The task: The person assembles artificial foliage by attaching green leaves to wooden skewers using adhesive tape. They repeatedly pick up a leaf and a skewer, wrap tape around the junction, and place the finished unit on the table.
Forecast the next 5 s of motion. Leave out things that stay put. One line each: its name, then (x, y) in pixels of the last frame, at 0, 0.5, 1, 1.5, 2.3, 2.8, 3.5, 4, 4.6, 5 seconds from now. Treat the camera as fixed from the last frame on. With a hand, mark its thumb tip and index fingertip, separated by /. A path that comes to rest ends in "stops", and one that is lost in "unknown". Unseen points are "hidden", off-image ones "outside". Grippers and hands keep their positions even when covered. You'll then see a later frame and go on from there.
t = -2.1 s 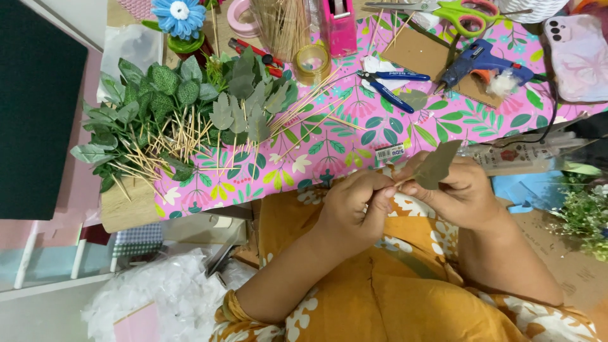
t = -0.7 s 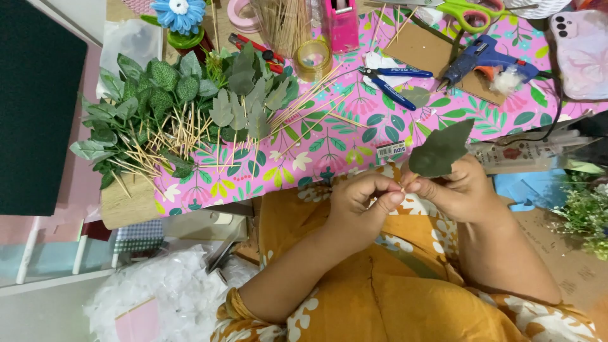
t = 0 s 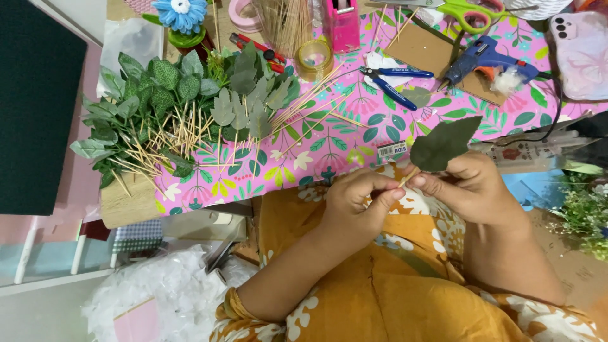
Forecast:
green leaf on a wooden skewer: (440, 148) (434, 150) (434, 156) (437, 163) (404, 163) (391, 147) (338, 134) (340, 132) (336, 126) (334, 116)
pink tape dispenser: (342, 19) (342, 19) (342, 19) (342, 19) (342, 19) (342, 19) (349, 17) (351, 8) (352, 6) outside
left hand: (399, 191)/(397, 191) (403, 196)/(407, 200) (403, 199)/(408, 206) (410, 210)/(409, 222) (400, 196)/(397, 203) (384, 182)/(386, 183) (347, 175)/(349, 168) (348, 173)/(351, 169) (347, 170)/(351, 166) (345, 164)/(349, 160)
right hand: (416, 184)/(408, 177) (417, 189)/(411, 182) (411, 190)/(404, 184) (407, 209)/(403, 202) (402, 197)/(400, 190) (378, 195)/(376, 164) (358, 6)/(367, 16) (376, 8)/(382, 15) (367, 21)/(375, 17) (357, 18)/(360, 15)

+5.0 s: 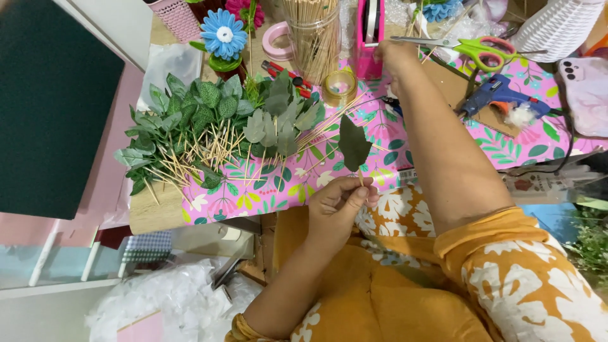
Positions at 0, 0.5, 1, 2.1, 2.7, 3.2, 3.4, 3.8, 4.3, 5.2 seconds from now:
green leaf on a wooden skewer: (354, 146) (336, 143) (354, 147) (352, 152) (358, 140) (401, 157) (409, 159) (411, 173) (420, 184) (448, 181)
pink tape dispenser: (369, 38) (367, 38) (376, 63) (378, 70) stops
small piece of clear tape: hidden hidden hidden hidden (490, 122) (401, 203) (399, 197) (397, 196) (399, 206) (415, 201)
left hand: (363, 192)/(367, 188) (352, 191)/(355, 182) (364, 191)/(369, 184) (365, 194)/(369, 186) (363, 196)/(363, 185) (388, 211)/(384, 204) (392, 211)/(388, 203) (391, 211)/(387, 204) (386, 211)/(387, 217) (401, 219)/(396, 207)
right hand: (376, 58)/(378, 55) (381, 49)/(383, 54) (391, 84)/(393, 87) (396, 90)/(398, 99) (499, 130)/(502, 121) (410, 211)/(412, 209) (399, 209)/(402, 203) (395, 200)/(408, 199) (399, 213)/(415, 220) (406, 211)/(407, 205)

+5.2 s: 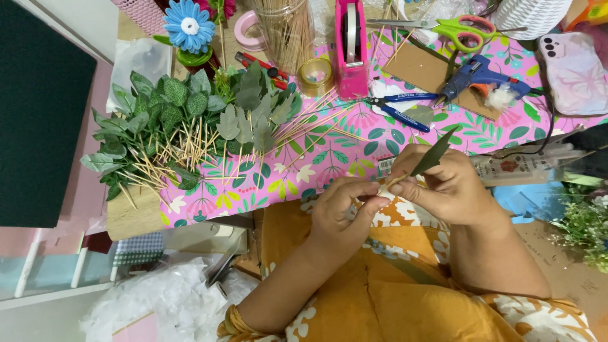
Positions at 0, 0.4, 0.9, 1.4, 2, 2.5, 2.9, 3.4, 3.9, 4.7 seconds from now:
green leaf on a wooden skewer: (429, 157) (406, 159) (406, 160) (399, 152) (419, 153) (426, 160) (412, 163) (433, 199) (439, 218) (232, 123)
small piece of clear tape: (397, 180) (384, 183) (389, 187) (387, 183) (391, 180) (400, 189) (397, 196) hidden hidden hidden
left hand: (385, 198)/(379, 187) (377, 193)/(375, 189) (381, 200)/(381, 197) (381, 200)/(381, 198) (381, 199)/(382, 196) (387, 205)/(390, 206) (391, 216)/(393, 224) (402, 238)/(411, 243) (411, 239)/(411, 242) (263, 163)/(261, 154)
right hand: (388, 189)/(389, 184) (387, 190)/(388, 190) (393, 192)/(391, 187) (381, 189)/(386, 193) (383, 188)/(378, 186) (389, 196)/(386, 196) (392, 208)/(390, 201) (419, 235)/(398, 232) (412, 255)/(401, 233) (417, 175)/(417, 171)

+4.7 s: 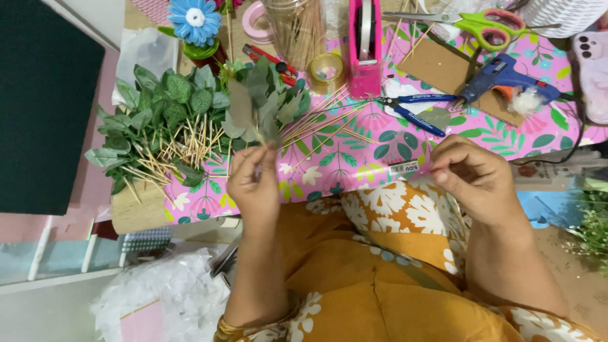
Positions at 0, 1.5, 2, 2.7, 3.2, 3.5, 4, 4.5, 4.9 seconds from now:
serrated green leaf: (436, 118) (436, 118) (436, 118) (436, 118) (443, 116) (446, 108) (393, 135) stops
left hand: (273, 154)/(272, 145) (268, 145)/(269, 143) (318, 150)/(321, 157) (312, 144)/(322, 149) (297, 147)/(311, 153) (338, 140)/(340, 126) (360, 139)/(362, 143) (358, 139)/(355, 147) (359, 140)/(357, 145)
right hand: (434, 173)/(434, 169) (528, 112)/(544, 109) (471, 113)/(465, 109) (460, 114)/(463, 113) (475, 120)/(477, 124) (467, 130)/(471, 134) (411, 148)/(413, 145) stops

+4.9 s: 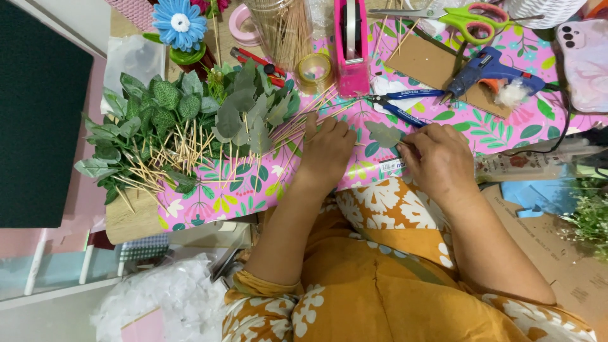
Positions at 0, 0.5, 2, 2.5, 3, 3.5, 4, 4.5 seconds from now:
serrated green leaf: (384, 134) (384, 133) (390, 132) (344, 132) (356, 129) (406, 96) (393, 105) (386, 115)
thin wooden skewer: (340, 110) (340, 110) (340, 110) (327, 136) (340, 143) (362, 160) (377, 160) (375, 163)
left hand: (349, 139)/(347, 144) (340, 150)/(346, 147) (315, 138)/(324, 132) (337, 150)/(335, 143) (342, 142)/(341, 130) (354, 155)/(352, 154) (386, 173)/(384, 155) (384, 169)/(385, 164)
right hand: (401, 148)/(408, 141) (449, 269)/(386, 188) (393, 138)/(396, 134) (363, 144)/(370, 143) (370, 150)/(373, 150) (400, 128)/(400, 132) (393, 135)/(387, 137) (384, 145)/(378, 147)

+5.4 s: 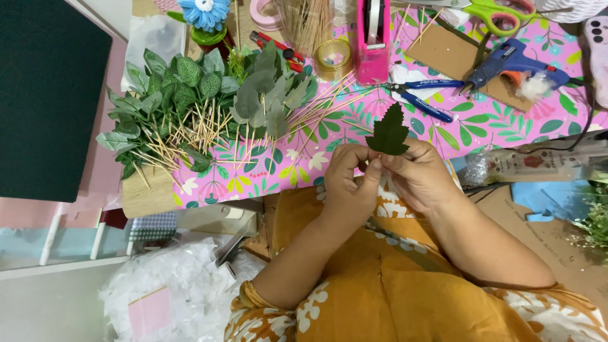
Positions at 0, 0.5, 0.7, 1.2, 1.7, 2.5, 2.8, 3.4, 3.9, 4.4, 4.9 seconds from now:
pink tape dispenser: (372, 37) (372, 37) (372, 37) (376, 32) (378, 33) (389, 34) (394, 34) stops
serrated green leaf: (389, 133) (353, 153) (350, 154) (350, 151) (356, 148) (350, 144) (349, 146) stops
thin wooden skewer: (373, 161) (340, 174) (338, 173) (339, 172) (344, 171) (344, 170) (343, 172) stops
left hand: (378, 156)/(379, 158) (354, 166)/(355, 172) (353, 165)/(357, 166) (352, 164)/(341, 181) (358, 164)/(350, 177) (358, 163)/(355, 172) stops
right hand: (383, 156)/(385, 150) (393, 39)/(399, 34) (389, 36)/(392, 50) (385, 34)/(404, 47) (403, 33)/(406, 47) (406, 43)/(403, 68) (418, 62)/(417, 67) (411, 37)/(397, 58) (398, 50)/(397, 56) (402, 44)/(400, 63) (398, 49)/(394, 64)

